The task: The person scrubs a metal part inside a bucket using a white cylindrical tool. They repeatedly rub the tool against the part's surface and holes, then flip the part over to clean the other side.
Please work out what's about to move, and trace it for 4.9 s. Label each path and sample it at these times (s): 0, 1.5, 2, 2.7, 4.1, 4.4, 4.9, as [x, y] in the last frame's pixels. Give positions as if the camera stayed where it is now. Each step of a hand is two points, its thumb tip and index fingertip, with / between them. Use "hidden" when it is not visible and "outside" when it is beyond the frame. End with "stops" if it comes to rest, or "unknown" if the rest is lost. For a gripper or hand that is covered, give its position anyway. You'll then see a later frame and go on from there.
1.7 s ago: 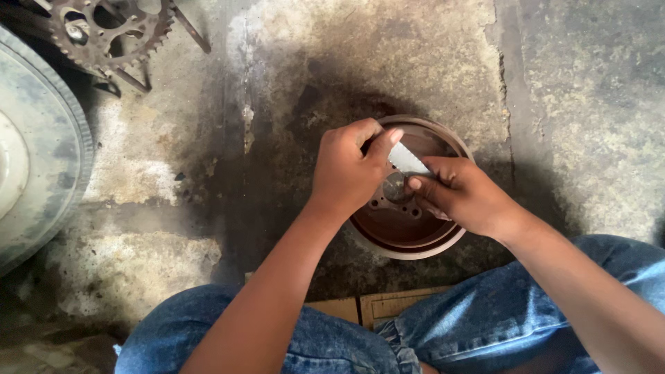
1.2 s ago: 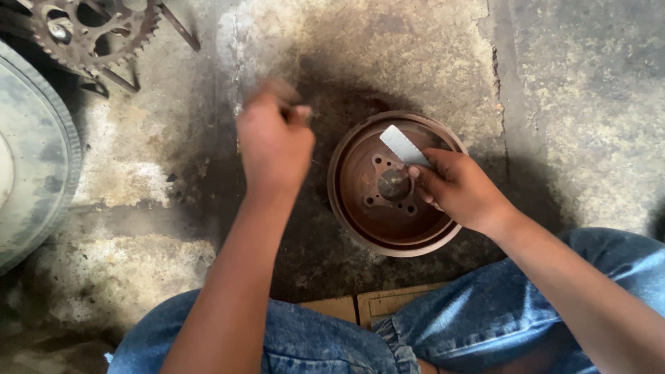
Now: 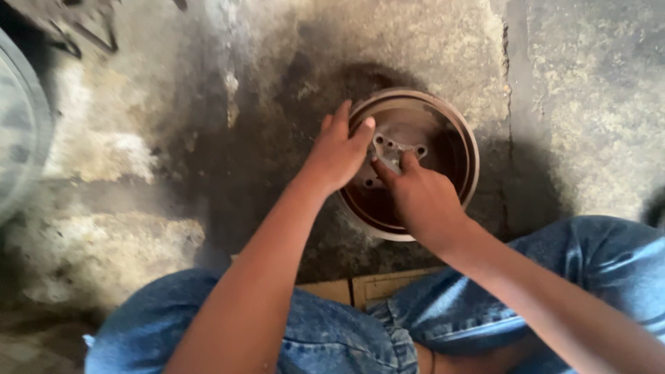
small flat silver-white scraper blade: [386, 161] hidden hidden [369, 169] [374, 156] [375, 152] [379, 148]
left hand: [372, 123]/[344, 107] [376, 120]/[345, 104] [362, 98]/[343, 115] [340, 129]/[330, 145] [342, 147]/[336, 168] [340, 144]/[335, 161] [336, 148]/[331, 155]
right hand: [404, 187]/[374, 157] [390, 205]/[370, 177] [384, 203]/[361, 178] [388, 196]/[362, 173] [390, 181]/[363, 161] [393, 179]/[367, 158] [395, 176]/[365, 146]

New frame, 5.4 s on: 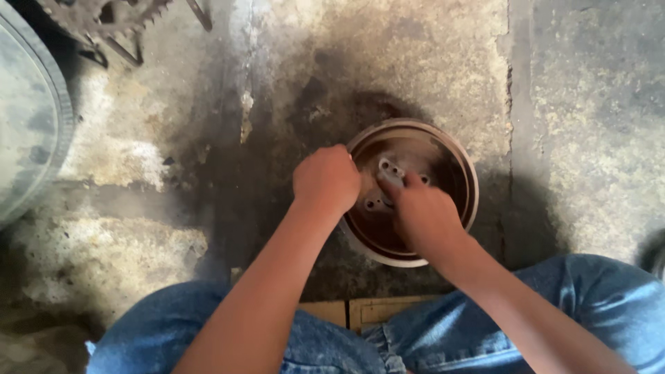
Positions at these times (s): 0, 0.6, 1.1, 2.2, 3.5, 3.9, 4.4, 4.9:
small flat silver-white scraper blade: [391, 179] [392, 166] [393, 172] [381, 181] [382, 181] [386, 168] [384, 169] [377, 181]
right hand: [405, 213]/[379, 178] [400, 200]/[380, 169] [407, 206]/[383, 171] [392, 197]/[374, 182] [394, 200]/[372, 187] [406, 197]/[380, 174] [402, 195]/[376, 171] [386, 205]/[369, 184]

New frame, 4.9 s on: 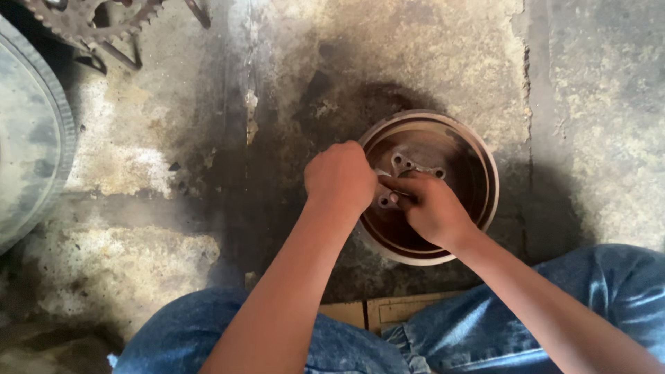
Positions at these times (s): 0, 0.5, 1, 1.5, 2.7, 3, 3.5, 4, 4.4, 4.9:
small flat silver-white scraper blade: [387, 176] [395, 167] [403, 159] [408, 177] [408, 186] [409, 189] [408, 195] [397, 194] [399, 203] [394, 204]
right hand: [397, 200]/[379, 179] [394, 198]/[380, 177] [430, 184]/[402, 170] [428, 214]/[397, 183] [429, 222]/[395, 187] [427, 229]/[389, 187] [424, 230]/[392, 196] [420, 228]/[385, 195] [415, 233]/[381, 203] [413, 238]/[379, 206]

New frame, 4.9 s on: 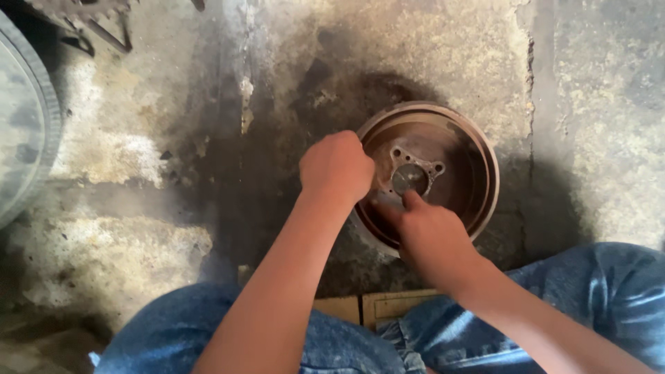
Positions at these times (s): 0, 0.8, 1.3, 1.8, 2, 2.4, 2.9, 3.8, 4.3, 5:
small flat silver-white scraper blade: [390, 199] [386, 192] [390, 204] [385, 189] [387, 194] [387, 189] [399, 202] [394, 190] [383, 178] [387, 184]
left hand: [361, 160]/[352, 162] [358, 153]/[352, 156] [359, 146]/[351, 158] [359, 158]/[352, 164] [360, 156]/[353, 160] [357, 153]/[349, 162] [360, 153]/[336, 158] [359, 150]/[350, 114] [357, 158]/[350, 115] [359, 158]/[352, 113]
right hand: [408, 234]/[374, 200] [402, 228]/[370, 191] [408, 237]/[376, 206] [399, 218]/[367, 185] [401, 224]/[369, 189] [402, 217]/[377, 191] [416, 218]/[397, 195] [402, 220]/[381, 192] [393, 202]/[368, 177] [397, 210]/[372, 188]

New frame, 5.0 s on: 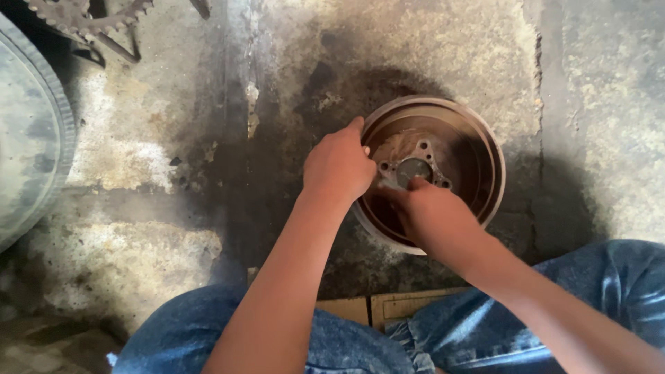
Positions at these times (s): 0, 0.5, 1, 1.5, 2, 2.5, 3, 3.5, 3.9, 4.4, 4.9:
small flat silver-white scraper blade: [393, 186] [386, 171] [390, 190] [388, 172] [394, 180] [390, 173] [390, 177] [390, 182] [390, 180] [398, 208] [384, 184]
right hand: [403, 212]/[378, 190] [395, 195]/[371, 174] [401, 215]/[371, 192] [400, 199]/[370, 173] [407, 204]/[376, 184] [408, 190]/[382, 168] [410, 161]/[395, 138] [405, 207]/[371, 187] [400, 205]/[375, 191] [405, 233]/[377, 212] [400, 211]/[370, 191]

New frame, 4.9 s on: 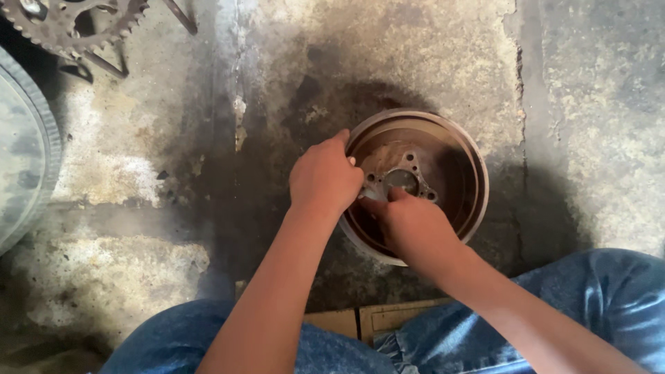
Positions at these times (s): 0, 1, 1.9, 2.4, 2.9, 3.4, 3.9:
small flat silver-white scraper blade: [374, 194] [376, 189] [377, 193] [379, 181] [393, 191] [378, 176] [387, 198]
left hand: [350, 163]/[343, 132] [354, 172]/[343, 133] [349, 145]/[337, 145] [348, 147]/[337, 151] [348, 145]/[338, 146] [350, 148]/[340, 153] [349, 144]/[338, 146]
right hand: [390, 222]/[360, 201] [388, 217]/[360, 199] [388, 214]/[377, 195] [391, 208]/[365, 178] [401, 217]/[377, 187] [387, 203]/[364, 174] [398, 220]/[371, 195]

